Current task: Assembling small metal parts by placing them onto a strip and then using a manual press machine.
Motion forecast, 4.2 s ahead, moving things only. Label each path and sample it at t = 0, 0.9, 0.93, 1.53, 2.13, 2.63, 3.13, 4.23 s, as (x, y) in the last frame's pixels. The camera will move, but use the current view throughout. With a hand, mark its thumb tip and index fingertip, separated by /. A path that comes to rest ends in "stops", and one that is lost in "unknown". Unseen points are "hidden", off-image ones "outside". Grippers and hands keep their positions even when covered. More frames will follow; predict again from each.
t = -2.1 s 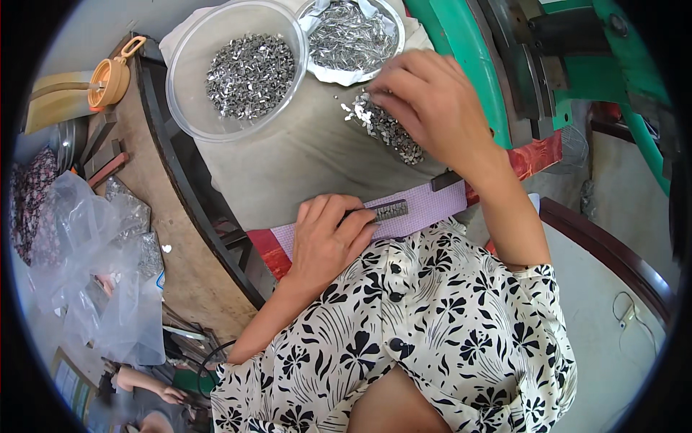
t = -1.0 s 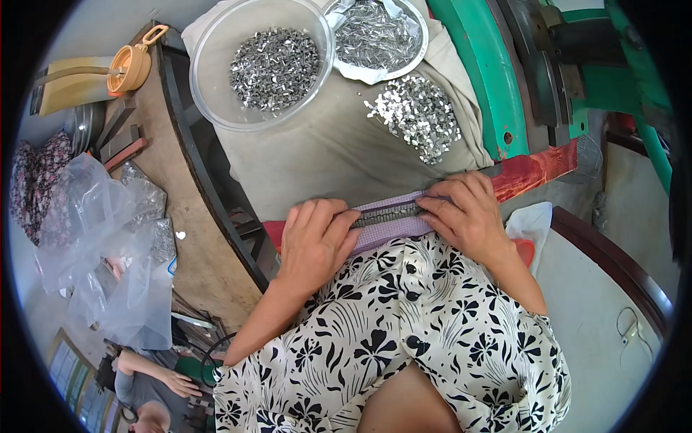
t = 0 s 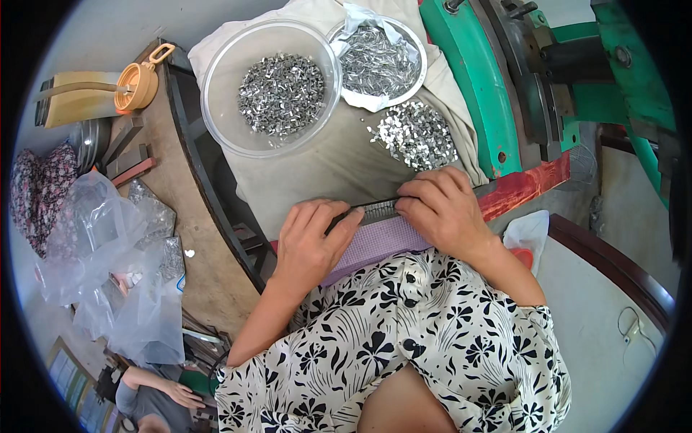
bunch of thin metal pins: hidden (378, 90) (375, 90) (349, 84) (382, 52) (384, 43) (392, 50) (413, 79)
left hand: (350, 232)/(356, 209) (354, 229)/(352, 208) (354, 229)/(352, 207) (357, 203)/(358, 184) (380, 62)/(371, 44) (372, 52)/(368, 37) (384, 53)/(373, 45) (376, 152)/(378, 138)
right hand: (407, 215)/(404, 205) (383, 103)/(380, 89) (380, 100)/(376, 86) (364, 90)/(360, 83) (380, 45)/(373, 50) (390, 41)/(375, 48) (390, 47)/(369, 58) (410, 76)/(408, 87)

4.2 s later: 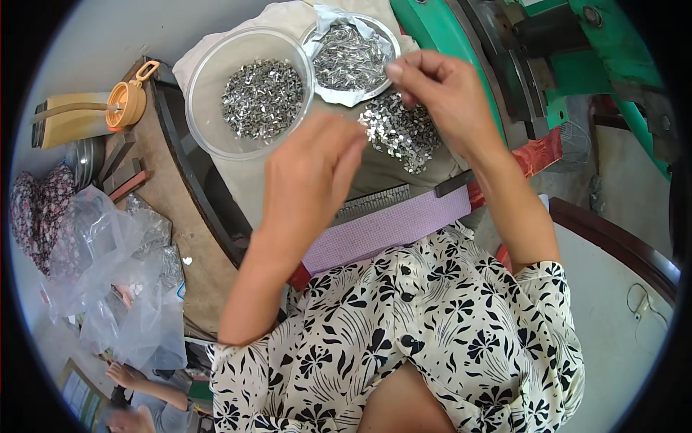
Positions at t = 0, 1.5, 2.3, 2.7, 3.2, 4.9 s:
metal link strip: (374, 200) (368, 205) (345, 214) (338, 218) stops
bunch of thin metal pins: (387, 68) hidden hidden (327, 206) (324, 207) (338, 206)
left hand: (356, 143)/(356, 129) (359, 229)/(371, 208) (328, 229)/(318, 213) (331, 225)/(325, 215) (329, 227)/(323, 217) unknown
right hand: (383, 66)/(383, 77) (372, 181)/(368, 171) (355, 191)/(355, 184) (335, 209)/(337, 199) (334, 211)/(335, 198) (348, 210)/(351, 196)

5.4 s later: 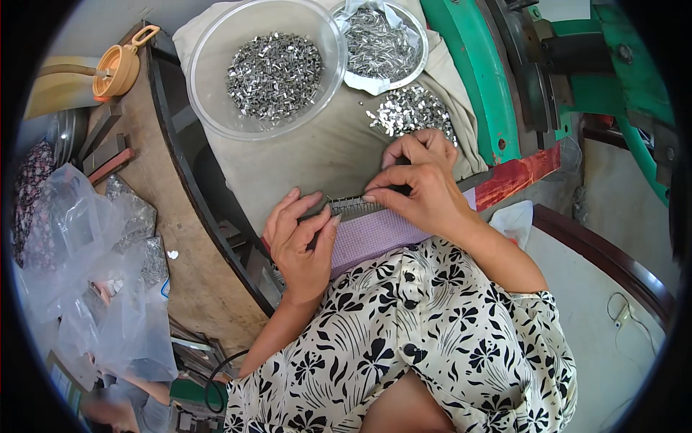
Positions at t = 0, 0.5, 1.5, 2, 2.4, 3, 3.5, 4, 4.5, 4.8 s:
bunch of thin metal pins: (362, 196) (371, 195) hidden hidden hidden hidden hidden hidden (383, 170) (395, 169)
right hand: (371, 202)/(375, 188) (378, 201)/(382, 189) (387, 197)/(395, 187) (385, 199)/(392, 189) (388, 200)/(390, 189) (390, 198)/(395, 187) (399, 199)/(399, 188) (399, 209)/(399, 202) (398, 173)/(393, 164) (407, 176)/(410, 169)

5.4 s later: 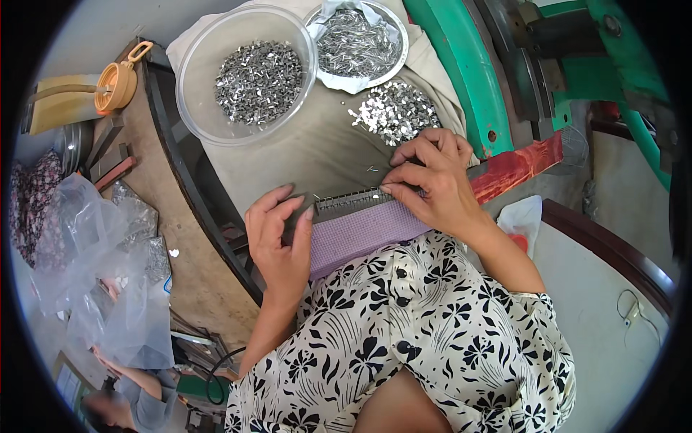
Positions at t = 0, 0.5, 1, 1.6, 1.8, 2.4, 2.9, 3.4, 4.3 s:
metal link strip: (354, 202) (354, 202) (354, 202) (354, 202) (354, 202) (368, 200) (357, 202) (349, 203) (363, 203)
flat dark steel bar: (477, 171) hidden hidden hidden hidden hidden (475, 169) (373, 201) (364, 195)
flat gray steel bar: hidden hidden hidden hidden hidden hidden hidden (473, 172) (458, 181)
bunch of thin metal pins: (405, 164) (425, 163) (428, 146) hidden hidden hidden hidden hidden hidden
left hand: (305, 213)/(296, 200) (304, 211)/(295, 195) (307, 213)/(298, 197) (307, 215)/(299, 202) (319, 221)/(314, 207) (356, 223)/(375, 199) (314, 227)/(306, 210) (322, 224)/(311, 204) (328, 224)/(320, 214)
right hand: (389, 193)/(393, 183) (387, 206)/(386, 199) (392, 200)/(387, 191) (401, 168)/(399, 162) (408, 173)/(407, 167) (395, 188)/(392, 180) (426, 205)/(424, 193) (384, 208)/(381, 200) (473, 193)/(474, 170)

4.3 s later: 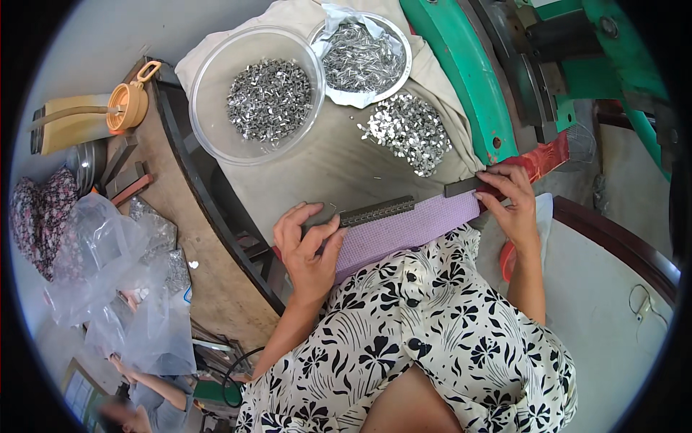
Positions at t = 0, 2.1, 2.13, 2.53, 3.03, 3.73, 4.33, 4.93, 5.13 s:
flat dark steel bar: (375, 206) (377, 204) (377, 203) (376, 204) (375, 204) (364, 205) (376, 215) (477, 163) (544, 140)
flat gray steel bar: (466, 186) (439, 178) (441, 178) (440, 179) (418, 186) (374, 212) (380, 222) (489, 172) (554, 142)
left hand: (342, 233)/(334, 223) (343, 231)/(338, 220) (343, 231)/(337, 220) (341, 231)/(334, 219) (341, 231)/(335, 218) (338, 223)/(329, 228) (339, 241)/(336, 221) (426, 167)/(441, 147) (505, 113)/(523, 104)
right hand: (481, 197)/(481, 174) (459, 193)/(463, 174) (461, 193)/(464, 174) (460, 194)/(464, 174) (444, 197)/(446, 177) (402, 218)/(397, 198) (411, 225)/(411, 206) (501, 186)/(513, 172) (551, 169)/(566, 158)

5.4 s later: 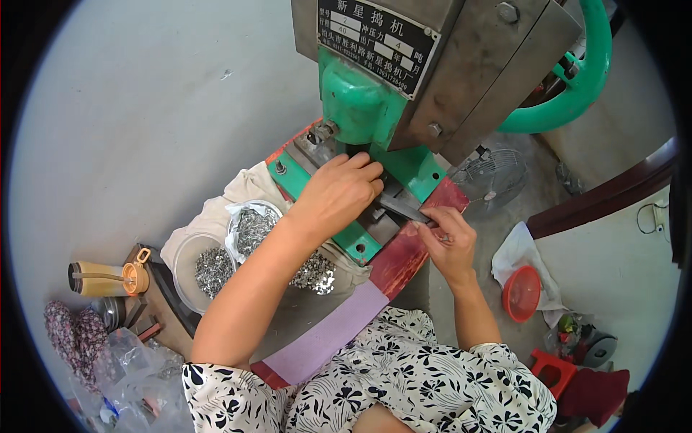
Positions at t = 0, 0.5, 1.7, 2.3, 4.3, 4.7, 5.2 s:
flat dark steel bar: (398, 210) (409, 233) (376, 191) (372, 196) (359, 173) (351, 177) (351, 186)
flat gray steel bar: (401, 207) (412, 232) (379, 187) (377, 192) (362, 169) (353, 173) (354, 182)
left hand: (365, 197)/(365, 192) (383, 216)/(379, 214) (362, 228)/(378, 200) (382, 233)/(344, 182) (368, 192)/(331, 153) (366, 197)/(327, 156) (370, 203)/(331, 162)
right hand: (418, 224)/(424, 212) (424, 250)/(431, 239) (385, 178)/(384, 174) (387, 175)/(383, 168) (554, 29)/(555, 19) (440, 31)/(459, 15) (623, 82)/(623, 76)

